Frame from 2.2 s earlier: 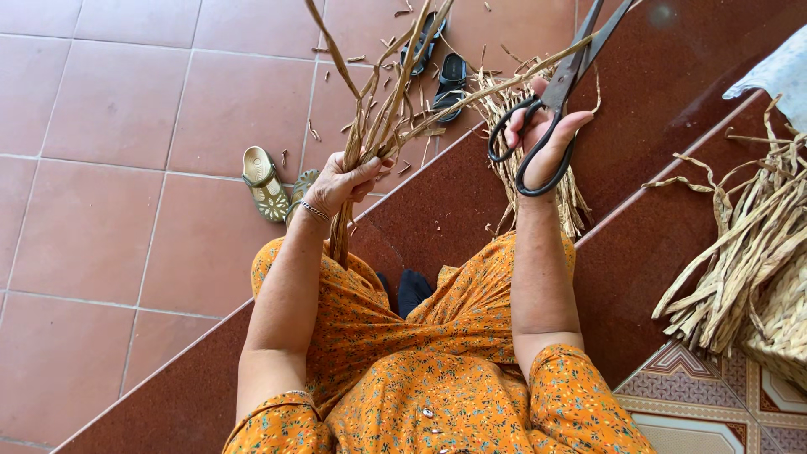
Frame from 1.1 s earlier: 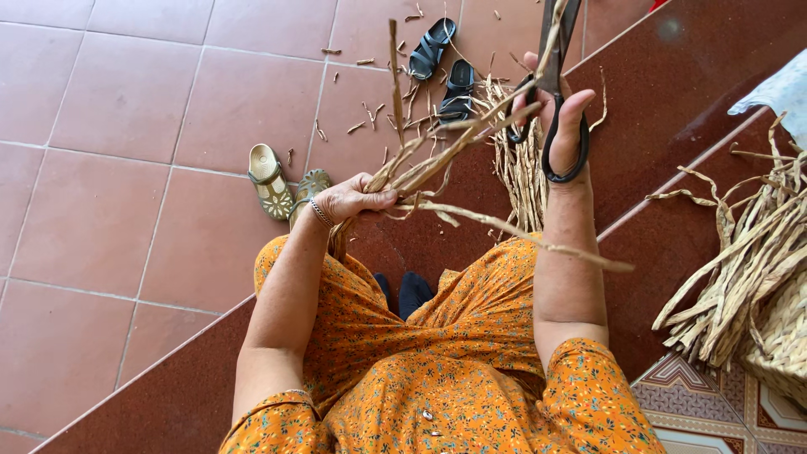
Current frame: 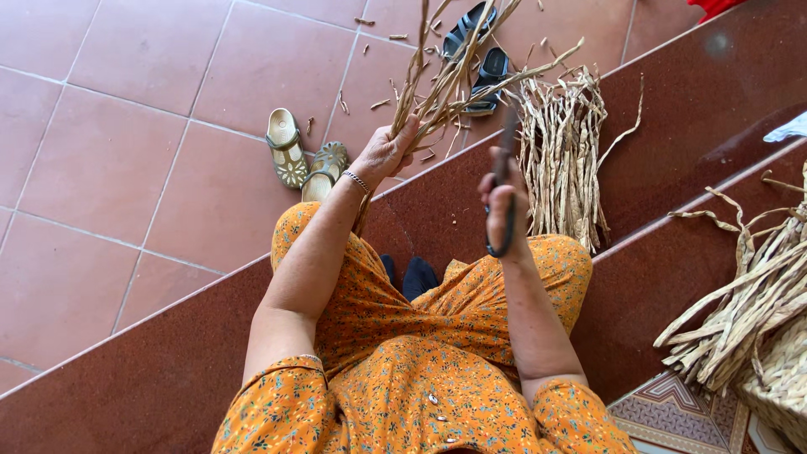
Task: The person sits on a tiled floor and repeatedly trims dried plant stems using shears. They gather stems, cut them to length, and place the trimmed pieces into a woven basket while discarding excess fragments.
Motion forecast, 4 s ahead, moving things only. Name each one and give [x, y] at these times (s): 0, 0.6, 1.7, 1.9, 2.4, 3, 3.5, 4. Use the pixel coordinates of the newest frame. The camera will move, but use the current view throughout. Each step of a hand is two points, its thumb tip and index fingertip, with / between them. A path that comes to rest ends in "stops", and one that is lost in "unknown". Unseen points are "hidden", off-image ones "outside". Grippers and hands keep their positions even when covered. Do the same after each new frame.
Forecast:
black-handled metal shears: [503, 170] [468, 147] [497, 144] [498, 147] [476, 186] [469, 159] [468, 184] [459, 185]
thin bundle of dried stems: [410, 120] [413, 128] [428, 135] [420, 131] [395, 119] [402, 132] [386, 128] [400, 134]
left hand: [412, 118]/[408, 149] [420, 124]/[423, 156] [441, 151]/[436, 125] [437, 151]/[427, 123] [412, 119]/[412, 109] [430, 139]/[426, 122] [419, 131]/[414, 136] [430, 140]/[425, 146]
right hand: [513, 191]/[496, 154] [473, 167]/[448, 158] [477, 162]/[512, 139] [489, 159]/[496, 156] [489, 201]/[464, 182] [491, 169]/[451, 167] [471, 198]/[464, 182] [472, 198]/[448, 195]

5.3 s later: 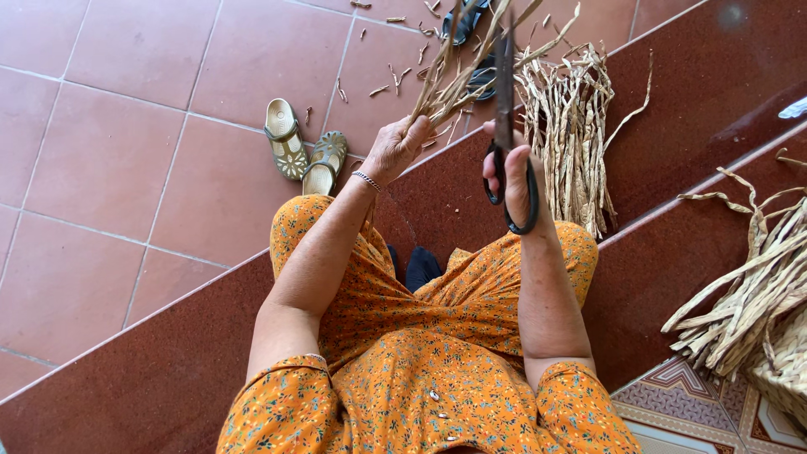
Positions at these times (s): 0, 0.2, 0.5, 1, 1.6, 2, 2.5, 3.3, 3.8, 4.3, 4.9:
black-handled metal shears: [504, 130] [499, 116] [512, 107] [531, 143] [461, 188] [464, 202] [456, 208] stops
thin bundle of dried stems: [422, 116] [433, 121] [435, 126] [402, 120] [319, 89] [332, 103] [366, 117] hidden hidden hidden hidden
left hand: [427, 120]/[432, 129] [435, 132]/[434, 131] [439, 138]/[438, 135] [426, 134]/[424, 130] [333, 69]/[343, 97] [328, 70]/[343, 88] [370, 78]/[367, 107] [418, 145]/[411, 117] [417, 150]/[413, 122] [421, 151]/[418, 121] [433, 152]/[430, 120]
right hand: [525, 149]/[490, 126] [516, 143]/[488, 117] [518, 130]/[491, 121] [521, 150]/[509, 147] [454, 206]/[474, 188] [465, 209]/[470, 213] [391, 207]/[421, 151] [761, 250]/[748, 239] [713, 304]/[762, 292] [657, 274]/[725, 265] [594, 194]/[618, 178]

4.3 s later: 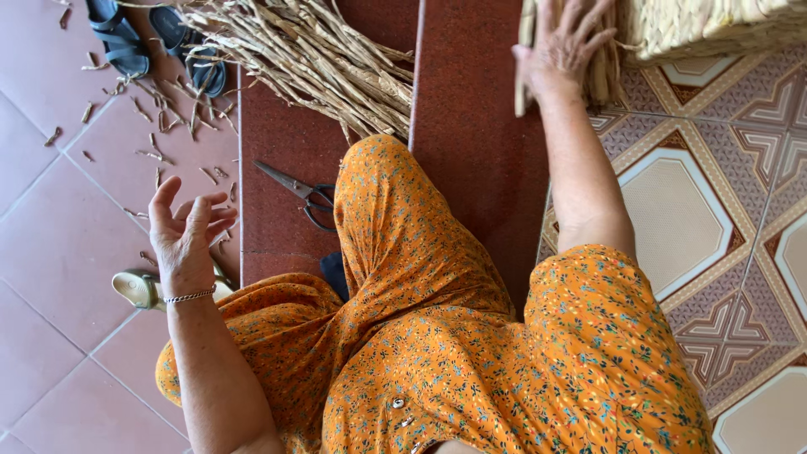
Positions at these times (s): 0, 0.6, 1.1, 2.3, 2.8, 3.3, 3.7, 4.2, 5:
thick bundle of dried stems: hidden hidden hidden [181, 142] [92, 201] [111, 203] [105, 206] [89, 221] [102, 215]
left hand: [201, 201]/[177, 178] [205, 194]/[178, 170] [206, 201]/[179, 172] [192, 155]/[201, 130] [79, 187]/[89, 174] [94, 195]/[91, 167] [105, 202]/[100, 170] [71, 218]/[63, 193] [82, 198]/[80, 181]
right hand: [518, 50]/outside [400, 48]/[402, 12] [392, 72]/[403, 32] [205, 155]/[215, 165] [263, 118]/[235, 151] [230, 134]/[215, 140] [190, 170]/[198, 172] [218, 162]/[208, 155] [218, 157]/[224, 172]

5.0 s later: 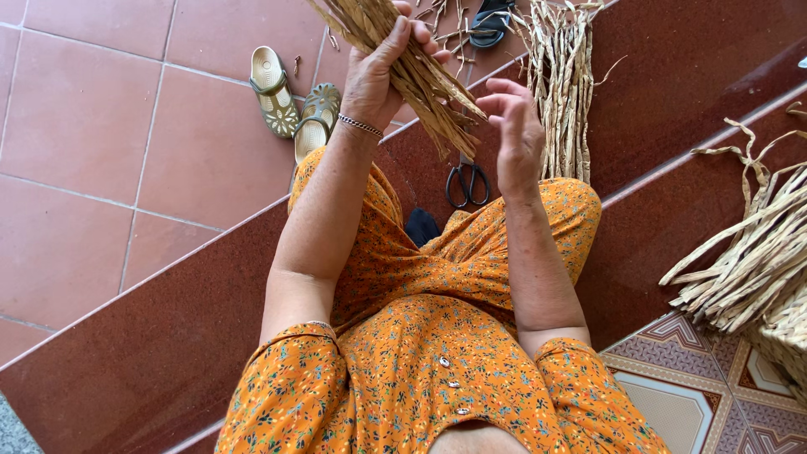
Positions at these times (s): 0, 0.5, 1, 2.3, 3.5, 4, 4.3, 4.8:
black-handled metal shears: [467, 161] [467, 161] [467, 161] [467, 161] [463, 161] [466, 153] [481, 109] [460, 77]
thick bundle of dried stems: [388, 44] [381, 41] [388, 47] [362, 35] [375, 38] [380, 43] [386, 47] [410, 45]
left hand: [401, 22]/[408, 9] [382, 6]/[391, 21] [395, 19]/[400, 6] [375, 12]/[384, 0] [372, 11]/[384, 39] [370, 14]/[394, 37] [367, 10]/[398, 50] [393, 25]/[412, 58]
right hand: [502, 103]/[483, 113] [480, 128]/[506, 97] [524, 128]/[519, 80] [411, 154]/[427, 138] [458, 188]/[476, 171] [452, 166]/[478, 153] [462, 117]/[482, 111] [435, 121]/[474, 78]

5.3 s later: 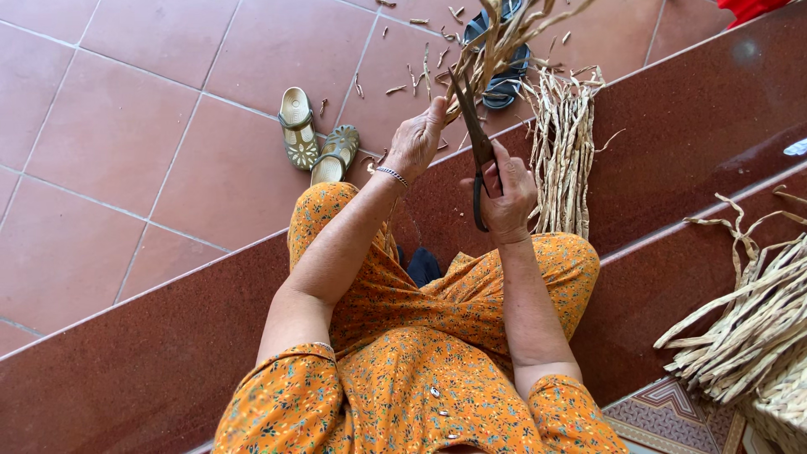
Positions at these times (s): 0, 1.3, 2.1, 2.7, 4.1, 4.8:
black-handled metal shears: [479, 143] [480, 138] [516, 136] [536, 113] [510, 115] [528, 116]
left hand: [438, 103]/[446, 111] [460, 128]/[434, 89] [459, 124]/[438, 91] [464, 130]/[446, 96] [449, 117]/[447, 100] [445, 120]/[451, 126]
right hand: [457, 179]/[493, 141] [458, 172]/[498, 129] [501, 158]/[524, 130] [523, 137]/[532, 108] [499, 137]/[509, 118] [529, 140]/[510, 121]

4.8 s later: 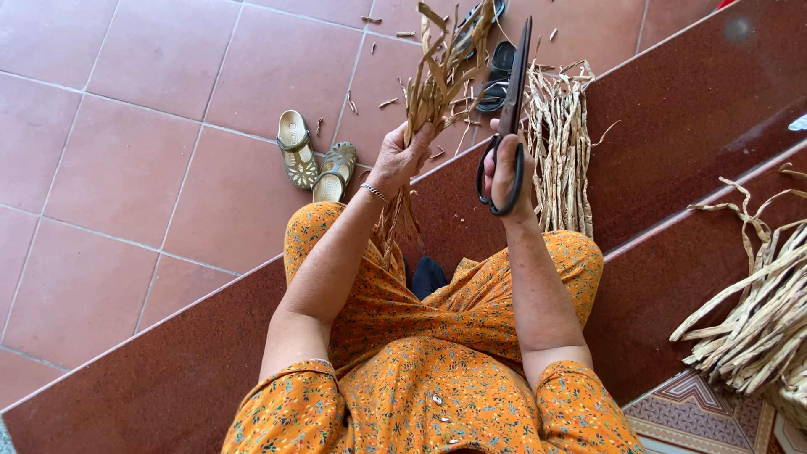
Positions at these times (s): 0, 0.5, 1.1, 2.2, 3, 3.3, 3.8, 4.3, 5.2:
black-handled metal shears: [509, 117] [521, 106] [534, 108] [577, 39] [580, 84] [535, 99] [534, 94] [519, 147] [494, 129]
thick bundle of dried stems: [419, 126] [428, 142] [419, 134] [430, 142] [427, 134] [432, 133] [431, 133] [407, 132] [418, 131]
left hand: [429, 128]/[436, 134] [433, 149]/[443, 160] [429, 140]/[439, 148] [436, 162]/[437, 160] [434, 146]/[430, 132] [436, 146]/[431, 123] [437, 145]/[432, 124] [410, 117]/[424, 136] [432, 136]/[432, 127]
right hand: [511, 142]/[493, 124] [540, 137]/[503, 139] [528, 137]/[518, 111] [557, 71]/[597, 21] [570, 108]/[571, 62] [528, 132]/[541, 83] [528, 116]/[526, 91] [508, 152]/[506, 149] [476, 157]/[501, 124]

